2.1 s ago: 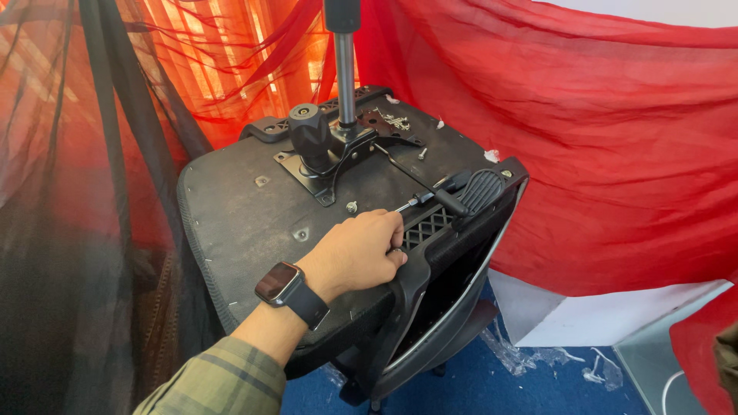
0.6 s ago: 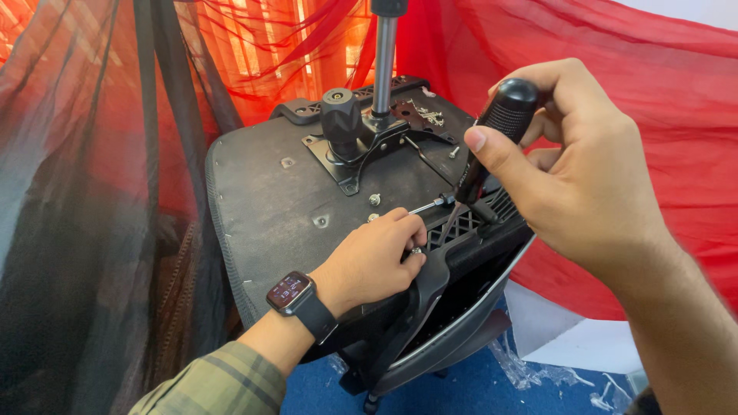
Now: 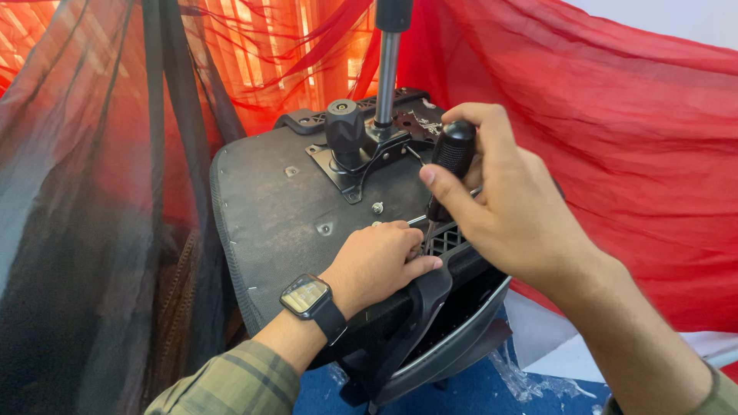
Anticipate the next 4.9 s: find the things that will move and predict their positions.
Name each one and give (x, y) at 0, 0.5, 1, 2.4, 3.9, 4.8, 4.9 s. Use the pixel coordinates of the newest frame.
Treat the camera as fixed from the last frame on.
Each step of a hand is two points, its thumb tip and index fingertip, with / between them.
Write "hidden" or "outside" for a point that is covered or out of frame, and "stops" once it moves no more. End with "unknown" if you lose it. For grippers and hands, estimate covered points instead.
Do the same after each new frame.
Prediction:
black-handled screwdriver: (445, 184) (451, 176) (469, 162) (589, 133) (599, 99) (577, 102) (583, 99)
long silver bolt with washer: (414, 251) hidden hidden (323, 213) stops
left hand: (437, 265)/(407, 261) (429, 265)/(410, 259) (431, 253)/(406, 259) (407, 220)/(419, 219) (536, 176)/(528, 162) (539, 193)/(527, 175) (544, 185)/(531, 172)
right hand: (431, 176)/(452, 124) (436, 174)/(469, 96) (452, 166)/(490, 84) (584, 119)/(645, 62) (588, 80)/(611, 62) (577, 95)/(558, 74) (584, 89)/(571, 73)

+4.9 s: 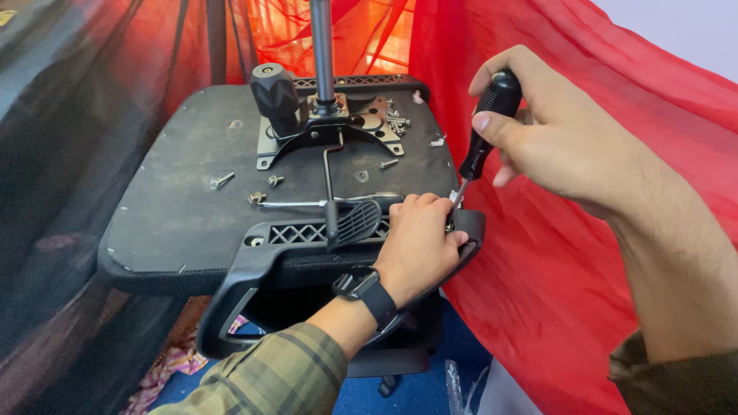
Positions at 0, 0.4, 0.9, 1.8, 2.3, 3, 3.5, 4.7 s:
black-handled screwdriver: (482, 138) (485, 149) (487, 151) (480, 152) (490, 154) (485, 153) (476, 152) (482, 158)
left hand: (459, 237)/(452, 215) (454, 218)/(457, 207) (464, 217)/(456, 208) (458, 223)/(458, 213) stops
right hand: (478, 123)/(476, 97) (476, 132)/(495, 65) (461, 119)/(475, 107) (482, 135)/(470, 96) (492, 126)/(495, 120) (474, 125)/(490, 102) (462, 116)/(512, 89) (473, 125)/(499, 103)

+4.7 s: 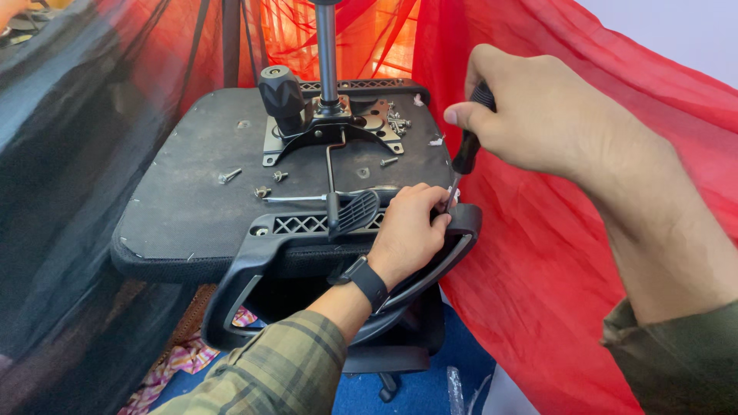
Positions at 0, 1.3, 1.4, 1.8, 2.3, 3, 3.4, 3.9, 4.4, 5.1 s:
black-handled screwdriver: (469, 145) (471, 147) (473, 146) (476, 142) (477, 143) (472, 137) (478, 132) (452, 128) (461, 129) (468, 126)
left hand: (447, 218)/(449, 207) (447, 219)/(447, 208) (448, 218)/(449, 205) (447, 218)/(449, 203) (451, 219)/(451, 200) (437, 201)/(450, 190) (458, 184)/(464, 173) (452, 180)/(449, 172) (463, 186)/(451, 178) (463, 189)/(448, 176)
right hand: (460, 112)/(485, 93) (471, 133)/(460, 120) (468, 130)/(472, 78) (468, 111)/(493, 88) (467, 99)/(527, 53) (454, 100)/(488, 64) (480, 115)/(481, 56) (443, 137)/(454, 134) (464, 122)/(471, 94) (442, 148)/(462, 137)

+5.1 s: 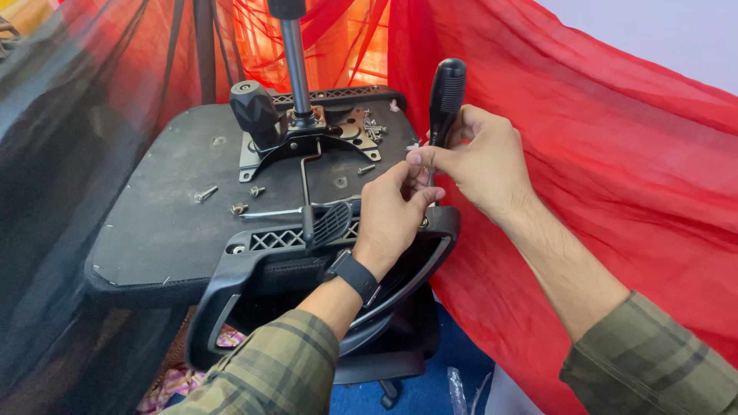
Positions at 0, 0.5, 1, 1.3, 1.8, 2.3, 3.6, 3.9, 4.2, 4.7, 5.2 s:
black-handled screwdriver: (439, 130) (432, 140) (430, 137) (429, 135) (427, 136) (441, 137) (423, 137) (423, 135) (426, 135) stops
left hand: (441, 192)/(426, 180) (446, 246)/(431, 211) (425, 193)/(433, 183) (424, 192)/(431, 184) (433, 197)/(426, 196) (440, 200)/(425, 198) (434, 201)/(427, 194) (434, 200)/(426, 195) (440, 203)/(424, 201) (426, 197)/(430, 187) (433, 202)/(429, 194)
right hand: (416, 153)/(435, 141) (419, 165)/(414, 146) (436, 155)/(416, 130) (411, 163)/(420, 145) (421, 161)/(422, 137) (418, 164)/(438, 136) (423, 159)/(415, 135) (410, 169)/(418, 146) (422, 164)/(423, 135) (428, 165)/(417, 140) (428, 161)/(426, 130)

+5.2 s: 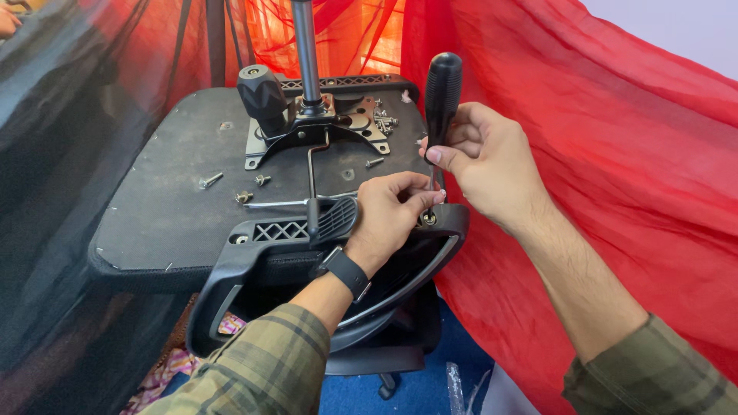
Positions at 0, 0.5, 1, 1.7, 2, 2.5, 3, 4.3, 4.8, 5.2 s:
black-handled screwdriver: (437, 124) (438, 123) (436, 122) (457, 122) (453, 123) (456, 120) (451, 121) (456, 129) (443, 128) (434, 131)
left hand: (439, 195)/(435, 187) (441, 193)/(434, 186) (437, 193)/(443, 182) (434, 194)/(432, 191) (437, 196)/(428, 194) (440, 197)/(426, 193) (448, 197)/(423, 192) (444, 195)/(438, 186) (452, 203)/(422, 199) (446, 201)/(428, 195)
right hand: (435, 153)/(435, 120) (420, 144)/(428, 130) (439, 139)/(427, 122) (444, 145)/(444, 124) (430, 141)/(436, 128) (441, 142)/(442, 129) (428, 149)/(436, 133) (434, 153)/(438, 136) (424, 153)/(432, 120) (426, 151)/(426, 124)

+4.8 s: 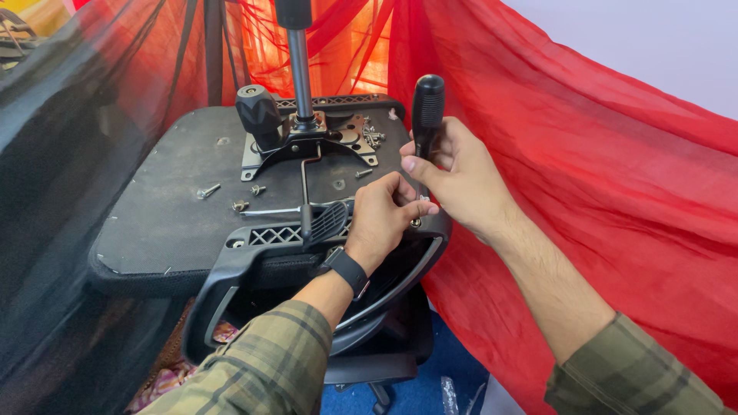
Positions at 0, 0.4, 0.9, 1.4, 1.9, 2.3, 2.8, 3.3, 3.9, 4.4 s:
left hand: (436, 208)/(408, 205) (430, 206)/(413, 201) (419, 200)/(421, 193) (426, 203)/(422, 195) (426, 203)/(422, 200) (428, 203)/(421, 197) (431, 201)/(421, 194) (425, 197)/(426, 190) (433, 200)/(420, 195) (434, 199)/(415, 197)
right hand: (408, 161)/(415, 132) (410, 160)/(410, 135) (403, 159)/(414, 149) (424, 156)/(420, 130) (404, 162)/(415, 143) (413, 163)/(416, 145) (418, 159)/(409, 133) (407, 158)/(412, 142) (426, 156)/(419, 133) (412, 156)/(419, 144)

